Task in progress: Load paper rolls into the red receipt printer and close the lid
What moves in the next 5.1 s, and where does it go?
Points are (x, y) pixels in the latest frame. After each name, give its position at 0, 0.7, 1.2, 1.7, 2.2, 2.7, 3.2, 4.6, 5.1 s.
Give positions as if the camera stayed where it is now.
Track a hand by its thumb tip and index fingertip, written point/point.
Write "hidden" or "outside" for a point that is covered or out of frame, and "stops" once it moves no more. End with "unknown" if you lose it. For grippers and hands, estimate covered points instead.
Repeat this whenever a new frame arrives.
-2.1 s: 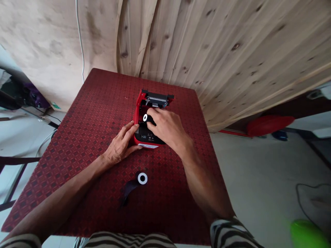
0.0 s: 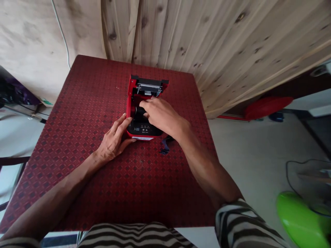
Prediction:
black paper roll with white end: (140, 111) (141, 118) (142, 116) hidden hidden hidden hidden (145, 113) (145, 113)
left hand: (135, 139)/(131, 117) (134, 139)/(131, 117) (138, 128)/(126, 91) (148, 138)/(148, 103) (145, 140)/(146, 115) (144, 140)/(141, 115) (133, 138)/(133, 120) stops
right hand: (149, 110)/(140, 111) (148, 113)/(136, 116) (147, 121)/(146, 124) (153, 125)/(148, 127) (154, 125)/(148, 128) (156, 131)/(153, 122) (150, 145)/(165, 127) (156, 142)/(164, 127) (173, 123)/(166, 115)

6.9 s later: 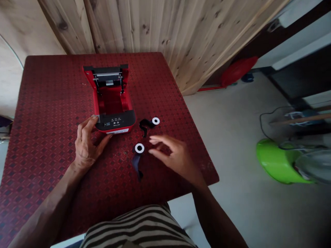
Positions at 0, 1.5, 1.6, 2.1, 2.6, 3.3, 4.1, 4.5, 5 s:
black paper roll with white end: (155, 122) (113, 107) stops
left hand: (111, 136)/(97, 117) (109, 136)/(95, 118) (110, 136)/(96, 118) (87, 111)/(77, 89) (99, 85)/(104, 81) (117, 136)/(110, 109) (108, 134)/(99, 117) (108, 134)/(99, 116) (109, 132)/(101, 119)
right hand: (151, 146)/(149, 137) (115, 106)/(110, 110) (115, 107)/(109, 110) (113, 124)/(111, 121) (119, 118)/(118, 123) (119, 119)/(118, 123) (137, 122)/(130, 120) (137, 122)/(131, 121) (138, 123)/(130, 123)

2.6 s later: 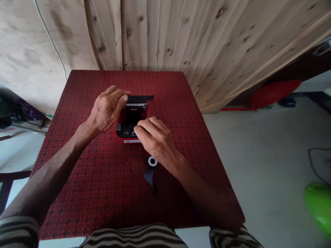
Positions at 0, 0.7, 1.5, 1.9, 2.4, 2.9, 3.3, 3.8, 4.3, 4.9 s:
black paper roll with white end: (133, 120) (133, 120) (133, 120) (133, 120) (133, 120) (133, 120) (131, 116) (131, 113) (170, 113) (171, 133)
left hand: (128, 99)/(131, 95) (133, 144)/(132, 119) (125, 141)/(122, 125) (125, 141)/(121, 124) (127, 139)/(123, 127) (127, 141)/(121, 125) (124, 142)/(122, 130) (123, 142)/(122, 130) (124, 141)/(121, 130) (127, 143)/(123, 129)
right hand: (139, 128)/(137, 132) (139, 129)/(137, 133) (153, 134)/(147, 131) (154, 134)/(147, 132) (154, 135)/(147, 134) (156, 132)/(149, 131) (132, 117)/(129, 117) (133, 116)/(129, 115) (162, 122)/(166, 114) (173, 143)/(180, 132)

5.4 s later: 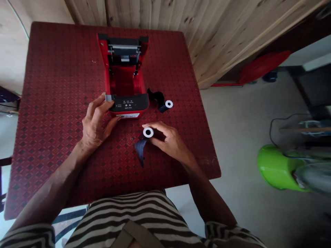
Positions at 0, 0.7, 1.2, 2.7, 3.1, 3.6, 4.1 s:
red receipt printer with black hinged lid: (126, 83) (126, 83) (126, 83) (125, 89) stops
black paper roll with white end: (148, 133) (127, 89) (123, 90) hidden hidden hidden hidden
left hand: (119, 119)/(113, 102) (117, 119)/(112, 104) (117, 118)/(111, 103) (126, 118)/(121, 89) (126, 118)/(118, 87) (120, 117)/(112, 97) (119, 116)/(112, 97)
right hand: (150, 136)/(143, 128) (130, 86)/(125, 90) (131, 87)/(123, 93) (136, 100)/(130, 102) (143, 105)/(142, 88) (135, 117)/(140, 102) (134, 118)/(141, 101)

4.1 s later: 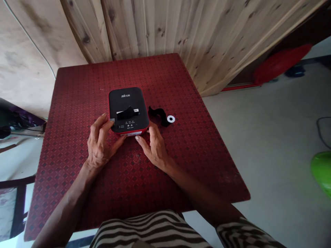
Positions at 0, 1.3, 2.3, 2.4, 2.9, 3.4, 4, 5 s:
black paper roll with white end: (170, 120) (170, 120) (170, 120) (170, 120) (170, 120) (170, 120) (171, 135) (121, 115)
black paper roll with white end: hidden (125, 111) (121, 107) (121, 104) (143, 158) stops
right hand: (137, 136)/(142, 121) (129, 108)/(122, 112) (124, 110)/(122, 108) (125, 108)/(122, 105) (144, 163)/(142, 154) (168, 130)/(174, 120) (159, 152)/(151, 130) (122, 119)/(120, 113)

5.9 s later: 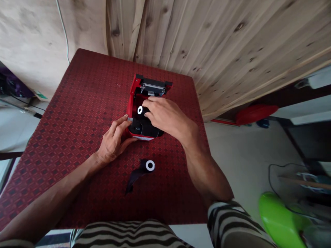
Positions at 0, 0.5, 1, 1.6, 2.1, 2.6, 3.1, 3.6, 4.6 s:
left hand: (136, 138)/(131, 120) (136, 138)/(132, 120) (136, 138)/(131, 120) (151, 81)/(145, 60) (141, 116)/(147, 108) (142, 140)/(145, 113) (136, 137)/(137, 118) (135, 137)/(137, 121) (138, 137)/(134, 120)
right hand: (147, 112)/(143, 112) (144, 113)/(140, 114) (143, 121)/(140, 114) (147, 130)/(145, 126) (157, 126)/(151, 129) (155, 125)/(149, 131) (168, 134)/(162, 131) (164, 134)/(155, 130) (157, 113)/(149, 111)

